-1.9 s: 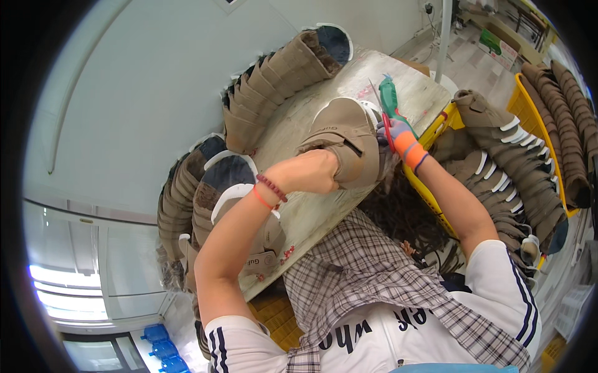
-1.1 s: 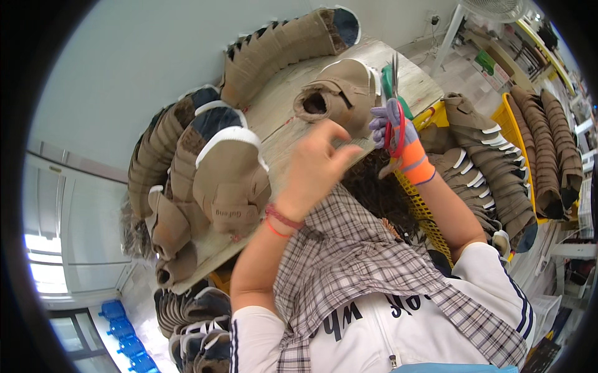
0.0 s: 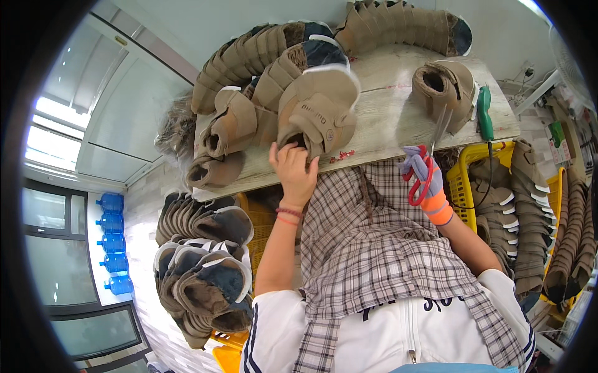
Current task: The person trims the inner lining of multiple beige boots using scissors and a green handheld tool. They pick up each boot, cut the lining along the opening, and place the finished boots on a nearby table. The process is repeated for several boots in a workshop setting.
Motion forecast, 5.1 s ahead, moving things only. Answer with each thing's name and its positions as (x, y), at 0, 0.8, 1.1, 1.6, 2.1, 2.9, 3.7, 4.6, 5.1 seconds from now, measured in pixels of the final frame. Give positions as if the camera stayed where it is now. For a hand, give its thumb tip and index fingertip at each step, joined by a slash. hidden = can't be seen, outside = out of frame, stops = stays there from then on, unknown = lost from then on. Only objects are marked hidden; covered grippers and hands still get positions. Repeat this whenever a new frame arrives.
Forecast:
red-handled scissors: (428, 160) (377, 200) (368, 198) (369, 211) (356, 217) (378, 192) (492, 119) (475, 86) (489, 119)
stack of nested beige boot uppers: (445, 91) (445, 91) (445, 91) (445, 91) (445, 91) (445, 91) (445, 91) (450, 105) (445, 106)
beige boot upper with logo strap: (318, 112) (335, 205) (337, 211) (336, 206) (338, 206) (342, 205) (402, 81) (438, 80) (428, 86)
left hand: (315, 159)/(307, 154) (291, 221)/(297, 217) (295, 225)/(300, 225) (292, 228)/(304, 225) (294, 227)/(306, 223) (300, 216)/(311, 214) (367, 140)/(364, 123) (417, 81)/(413, 67) (212, 144)/(196, 139)
right hand: (416, 155)/(409, 148) (391, 207)/(392, 195) (380, 204)/(382, 192) (385, 213)/(386, 198) (373, 212)/(371, 203) (388, 201)/(390, 182) (480, 111)/(481, 112) (469, 85)/(468, 88) (480, 107)/(480, 102)

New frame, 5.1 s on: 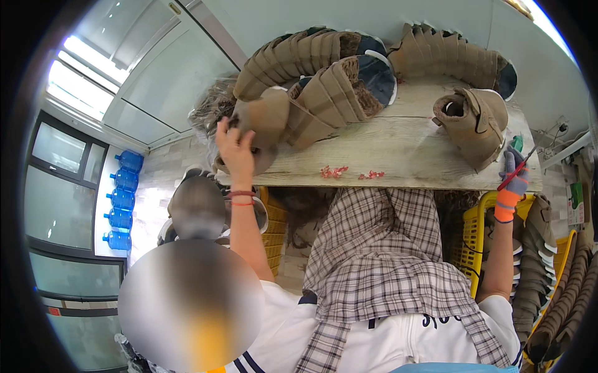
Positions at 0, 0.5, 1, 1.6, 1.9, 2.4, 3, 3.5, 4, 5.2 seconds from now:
red-handled scissors: (517, 170) (405, 190) (351, 219) (350, 217) (434, 177) (510, 141) (511, 134) (504, 124) (497, 115) (508, 155)
stack of nested beige boot uppers: (482, 145) (482, 145) (482, 145) (482, 145) (482, 145) (477, 131) (488, 143) (484, 132) (469, 136) (445, 132)
beige fur-lined boot upper: (262, 119) (309, 183) (334, 207) (335, 212) (329, 194) (457, 95) (491, 95) (478, 110) (470, 117) (423, 141)
beige fur-lined boot upper: (248, 149) (248, 149) (248, 149) (248, 149) (248, 149) (248, 149) (248, 149) (248, 149) (248, 149) (214, 151)
left hand: (249, 132)/(234, 123) (247, 206)/(256, 192) (286, 217)/(295, 206) (289, 221)/(297, 208) (267, 218)/(272, 198) (417, 98)/(425, 99) (460, 107)/(493, 83) (475, 93)/(481, 75) (483, 87)/(489, 86) (196, 164)/(194, 166)
right hand: (512, 156)/(512, 151) (415, 207)/(420, 190) (373, 219)/(371, 208) (372, 220)/(375, 213) (440, 192)/(447, 173) (505, 134)/(507, 141) (515, 128)/(505, 122) (503, 120)/(492, 121) (495, 119)/(486, 123) (509, 146)/(506, 142)

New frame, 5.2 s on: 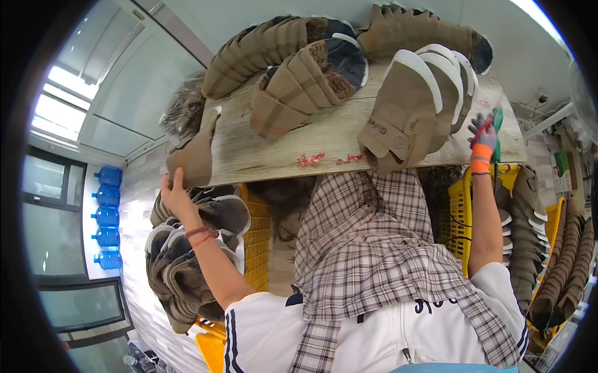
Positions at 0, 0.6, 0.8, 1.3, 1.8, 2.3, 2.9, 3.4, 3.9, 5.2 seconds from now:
red-handled scissors: (483, 129) (347, 203) (328, 210) (309, 212) (335, 193) (305, 195) (326, 193) (354, 180) (488, 107) (458, 93)
stack of nested beige boot uppers: (425, 107) (425, 107) (425, 107) (425, 107) (425, 107) (425, 107) (425, 107) (425, 107) (422, 110) (401, 103)
beige fur-lined boot upper: (397, 117) (397, 117) (397, 117) (397, 117) (397, 117) (397, 117) (397, 117) (399, 120) (400, 123) (362, 111)
beige fur-lined boot upper: (194, 154) (295, 199) (299, 196) (301, 196) (295, 198) (298, 199) (289, 196) (410, 102) (503, 141) (452, 98)
left hand: (178, 169)/(175, 171) (233, 230)/(240, 219) (243, 228)/(253, 217) (246, 228)/(256, 216) (244, 233)/(251, 224) (251, 235)/(255, 225) (235, 237)/(245, 225) (322, 169)/(309, 146) (384, 174)/(385, 156) (339, 102)/(350, 99)
right hand: (483, 119)/(480, 116) (368, 208)/(365, 192) (346, 214)/(350, 195) (328, 209)/(329, 196) (347, 204)/(350, 181) (323, 212)/(320, 198) (344, 195)/(345, 178) (371, 188)/(386, 163) (483, 117)/(491, 114) (446, 105)/(442, 92)

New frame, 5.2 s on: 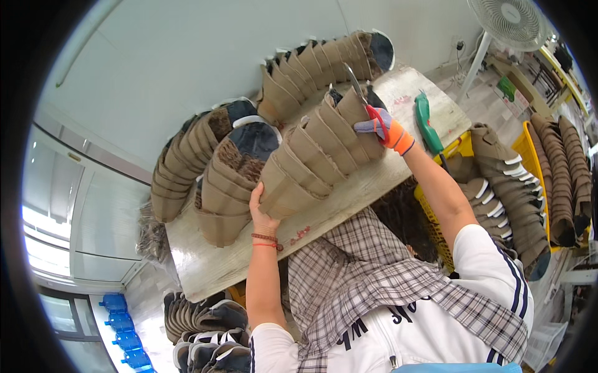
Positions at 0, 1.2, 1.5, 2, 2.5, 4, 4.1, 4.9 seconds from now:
red-handled scissors: (368, 109) (411, 143) (404, 152) (412, 157) (304, 280) (312, 297) (312, 296) (337, 288)
stack of nested beige boot uppers: (320, 154) (343, 133) (339, 136) stops
beige fur-lined boot upper: (221, 227) (221, 227) (212, 224) (181, 273) (268, 305) (305, 287) stops
left hand: (261, 188)/(271, 178) (223, 237)/(220, 234) (218, 227)/(217, 224) (195, 276)/(188, 271) (236, 325)/(248, 326) (271, 318)/(279, 306) stops
right hand: (362, 131)/(352, 119) (404, 133)/(408, 136) (395, 147)/(405, 147) (410, 155)/(405, 149) (320, 280)/(310, 266) (325, 290)/(324, 284) (327, 290)/(325, 283) (348, 284)/(346, 274)

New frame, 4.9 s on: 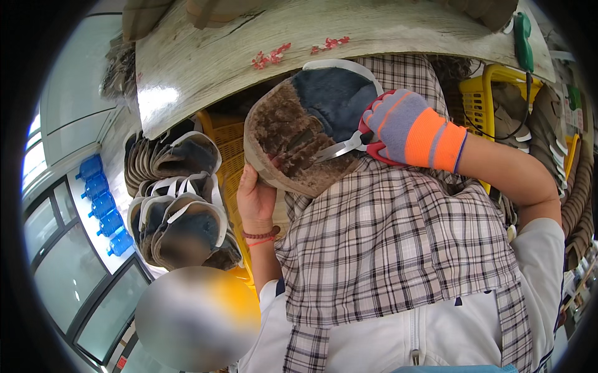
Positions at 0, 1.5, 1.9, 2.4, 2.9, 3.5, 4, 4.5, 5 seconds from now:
red-handled scissors: (355, 143) hidden (521, 46) (496, 54) (414, 69) (330, 133) (311, 144) (316, 136) (305, 143)
stack of nested beige boot uppers: (477, 11) outside outside stops
beige fur-lined boot upper: (308, 128) (514, 6) (508, 8) stops
beige fur-lined boot upper: (211, 8) (211, 8) (211, 8) (198, 1) (277, 115) (300, 133) stops
left hand: (246, 167)/(258, 150) outside (249, 7)/(240, 15) (195, 24)/(179, 15) (213, 172)/(216, 152) (257, 181)/(261, 162) stops
right hand: (373, 143)/(373, 128) outside (521, 31)/(510, 22) (488, 42)/(479, 35) (404, 83)/(406, 53) (351, 132)/(350, 116) (334, 139)/(334, 126) (337, 136)/(341, 122) (332, 129)/(330, 122)

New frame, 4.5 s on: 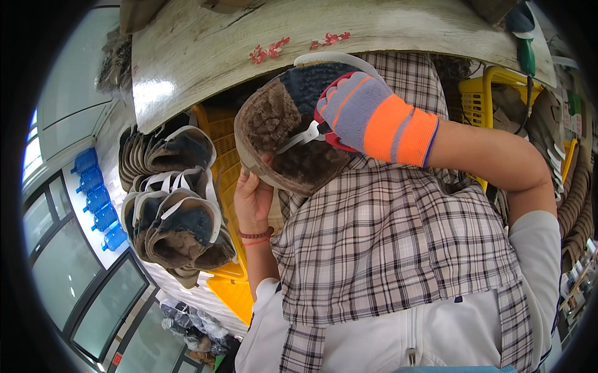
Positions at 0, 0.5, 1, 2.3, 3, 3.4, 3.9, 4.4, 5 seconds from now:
red-handled scissors: (313, 131) (302, 138) (344, 128) (360, 113) (433, 32) hidden (505, 24) (503, 52) (457, 42)
stack of nested beige boot uppers: (491, 9) (491, 9) (491, 9) (491, 9) (491, 9) outside outside outside outside
beige fur-lined boot upper: (301, 124) (300, 126) (302, 124) (302, 124) (484, 47) hidden (521, 15) (521, 9) (521, 9)
beige fur-lined boot upper: outside outside outside outside outside outside outside outside (132, 103)
left hand: (254, 177)/(254, 155) (254, 177)/(253, 156) (254, 176)/(253, 156) (252, 170)/(252, 149) (345, 67)/(351, 38) unknown
right hand: (335, 132)/(339, 118) (329, 125)/(327, 118) (368, 130)/(367, 108) (379, 123)/(377, 104) (396, 82)/(410, 51) unknown

